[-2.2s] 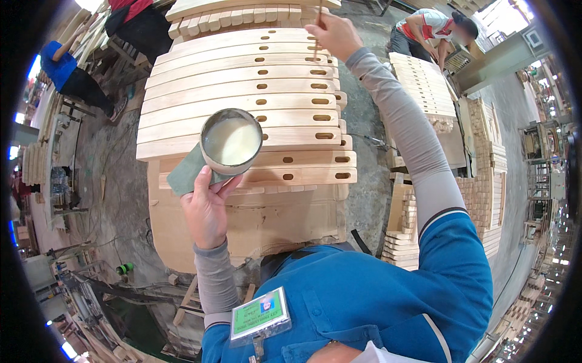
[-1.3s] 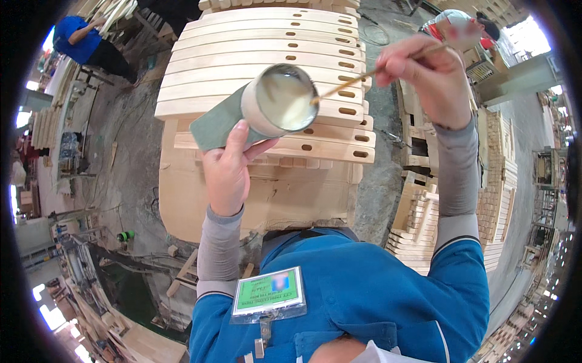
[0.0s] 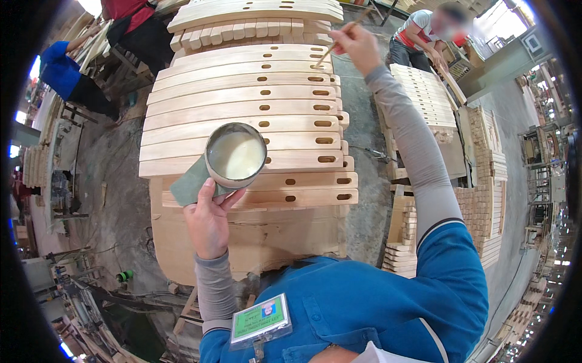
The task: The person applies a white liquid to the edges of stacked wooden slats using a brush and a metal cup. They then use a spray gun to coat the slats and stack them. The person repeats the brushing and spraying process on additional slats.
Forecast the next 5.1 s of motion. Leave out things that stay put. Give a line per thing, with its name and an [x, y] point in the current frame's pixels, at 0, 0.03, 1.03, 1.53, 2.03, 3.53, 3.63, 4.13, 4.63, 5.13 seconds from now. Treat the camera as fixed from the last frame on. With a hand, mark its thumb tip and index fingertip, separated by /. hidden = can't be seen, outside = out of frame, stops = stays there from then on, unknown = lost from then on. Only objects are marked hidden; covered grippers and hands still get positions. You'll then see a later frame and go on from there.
metal cup: [236, 155] [235, 155] [235, 154] [260, 162] [270, 140] [197, 161] [193, 168] [207, 226] [239, 216] [197, 186]
thin wooden brush: [342, 38] [334, 41] [356, 36] [356, 143] [331, 96] [325, 20] [340, 20] [376, 47] [463, 118] [437, 56]
grey-green sandpaper sheet: [191, 184] [190, 183] [186, 184] [200, 193] [218, 161] [159, 194] [158, 201] [194, 275] [243, 276] [220, 247]
left hand: [207, 182]/[212, 169] [208, 182]/[212, 168] [204, 182]/[210, 167] [222, 190]/[224, 168] [236, 161]/[245, 148] [173, 190]/[180, 175] [170, 197]/[178, 182] [204, 268]/[203, 249] [248, 264]/[246, 242] [220, 226]/[206, 212]
right hand: [328, 35]/[334, 39] [321, 36]/[327, 40] [350, 39]/[347, 37] [348, 140]/[343, 135] [346, 80]/[339, 87] [309, 27]/[318, 31] [323, 28]/[329, 31] [381, 44]/[378, 42] [460, 121]/[460, 121] [438, 58]/[435, 57]

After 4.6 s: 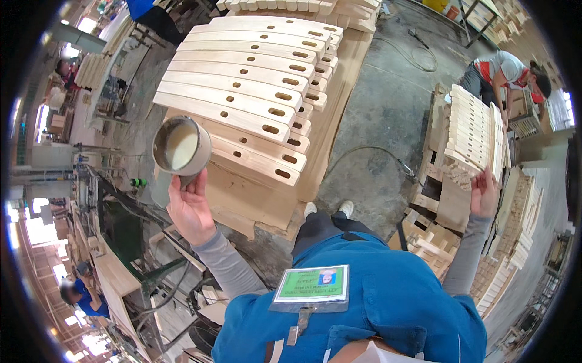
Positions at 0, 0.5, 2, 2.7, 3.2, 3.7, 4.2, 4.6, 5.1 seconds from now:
metal cup: [181, 146] [165, 114] outside outside outside outside [420, 63] [383, 142] [315, 219]
thin wooden brush: [492, 168] [480, 73] outside outside outside outside outside outside outside
grey-green sandpaper sheet: [162, 188] [156, 151] outside outside outside outside [445, 78] [398, 170] [303, 243]
left hand: [169, 182]/[179, 167] [160, 145]/[164, 135] outside outside outside outside [435, 86]/[422, 84] [393, 174]/[385, 173] [307, 243]/[308, 239]
right hand: [488, 170]/[487, 170] [485, 82]/[482, 79] outside outside outside outside outside outside outside

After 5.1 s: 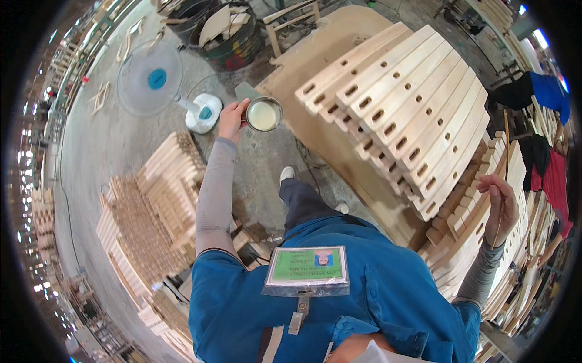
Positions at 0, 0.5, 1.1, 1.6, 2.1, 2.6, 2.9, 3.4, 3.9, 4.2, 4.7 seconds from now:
metal cup: [264, 114] [334, 60] [351, 46] [351, 46] [351, 46] hidden hidden hidden hidden hidden hidden
thin wooden brush: [506, 177] [387, 64] [335, 51] [335, 26] hidden hidden hidden hidden hidden hidden hidden
grey-green sandpaper sheet: [246, 93] [339, 38] [367, 41] [367, 41] hidden hidden hidden hidden hidden hidden hidden
bunch of four slotted wooden slats: [477, 218] [477, 218] [477, 218] [477, 218] [477, 218] [477, 218] [482, 229] [497, 273] [501, 283] hidden hidden
left hand: [246, 100]/[249, 103] [337, 39]/[336, 43] [313, 53]/[321, 58] [312, 78]/[315, 77] [347, 14]/[347, 6] [509, 175]/[487, 166] [515, 187]/[493, 185] [524, 233]/[514, 234] [525, 271]/[535, 266] outside outside
right hand: [492, 188]/[493, 174] [377, 95]/[369, 72] [326, 62]/[322, 64] [330, 64]/[333, 50] [454, 298]/[456, 310] [444, 299]/[443, 279] [447, 301]/[447, 281] [474, 321]/[472, 304] [404, 328]/[402, 313] [290, 333]/[289, 328] [315, 281]/[317, 277]

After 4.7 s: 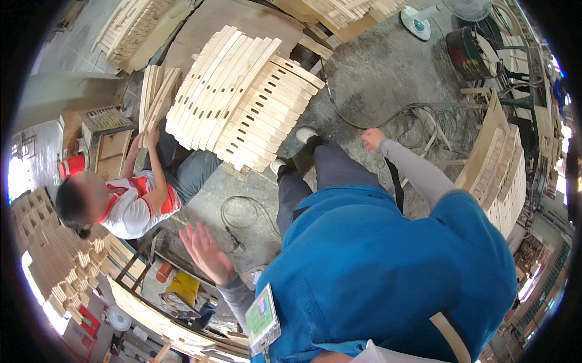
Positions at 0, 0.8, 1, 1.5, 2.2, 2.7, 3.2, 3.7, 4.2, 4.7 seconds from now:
left hand: [193, 240]/[182, 229] [262, 157]/[243, 151] [276, 143]/[255, 138] [278, 116]/[265, 105] [318, 152]/[322, 144] [315, 164]/[317, 152] [319, 153]/[316, 146] [324, 138]/[319, 117] [305, 132]/[301, 117] [300, 138]/[295, 123]
right hand: [359, 138]/[361, 139] [378, 111]/[377, 116] [380, 93]/[380, 101] [412, 126]/[406, 126] [376, 144]/[367, 133] [357, 150]/[353, 145] [343, 157]/[337, 154] [378, 155]/[374, 149] [390, 211]/[391, 212] [389, 189]/[385, 185]

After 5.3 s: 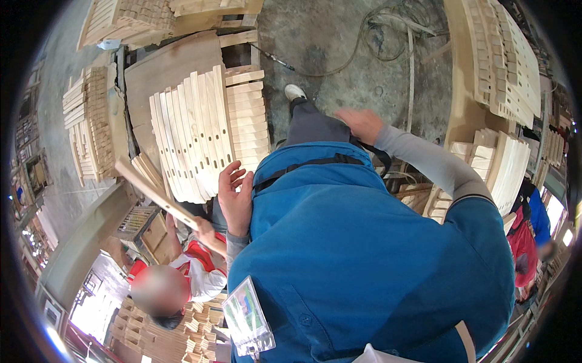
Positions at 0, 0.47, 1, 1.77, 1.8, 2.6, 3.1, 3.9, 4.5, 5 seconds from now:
air spray gun with long nozzle: [276, 59] [276, 59] [276, 59] [280, 63] [280, 63] [312, 65] [261, 110] [269, 124] [271, 123] [359, 115]
bunch of three slotted wooden slats: [216, 123] [216, 123] [216, 123] [216, 123] [216, 123] [216, 123] [216, 123] [250, 130] [252, 137] [263, 130]
left hand: [249, 174]/[238, 163] [243, 165]/[234, 158] [239, 113]/[217, 102] [203, 95]/[187, 93] [202, 95]/[187, 93] [209, 155]/[198, 159] [233, 191]/[237, 191] [237, 167]/[240, 165] [237, 148]/[252, 139] [245, 141]/[256, 132]
right hand: [347, 125]/[338, 116] [353, 84]/[348, 75] [304, 55]/[307, 56] [282, 70]/[288, 60] [282, 69]/[288, 60] [316, 85]/[318, 78] [261, 136]/[260, 122] [267, 147]/[263, 135] [266, 141]/[265, 140] [358, 125]/[347, 110]

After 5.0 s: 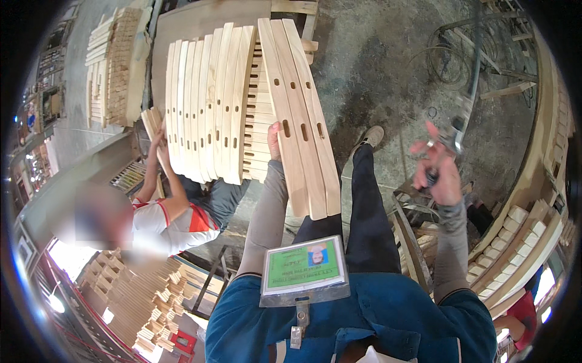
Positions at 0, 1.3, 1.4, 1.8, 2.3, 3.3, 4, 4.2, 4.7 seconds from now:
air spray gun with long nozzle: [452, 141] [459, 117] [462, 117] [468, 134] [475, 97] [549, 213] [497, 314] [494, 313] [494, 304]
bunch of three slotted wooden slats: [298, 116] [376, 34] [379, 34] [396, 35] [396, 37] hidden [532, 269] [530, 268] [532, 262]
left hand: [272, 124]/[289, 116] [391, 17]/[388, 27] [394, 17]/[390, 27] [412, 17]/[405, 28] [417, 20]/[409, 33] unknown
right hand: [442, 153]/[427, 126] [462, 135]/[448, 154] [463, 134]/[448, 153] [466, 144]/[453, 169] [477, 113]/[461, 132] [557, 220]/[557, 200] [506, 305]/[508, 302] [504, 305]/[507, 300] [503, 293]/[506, 285]

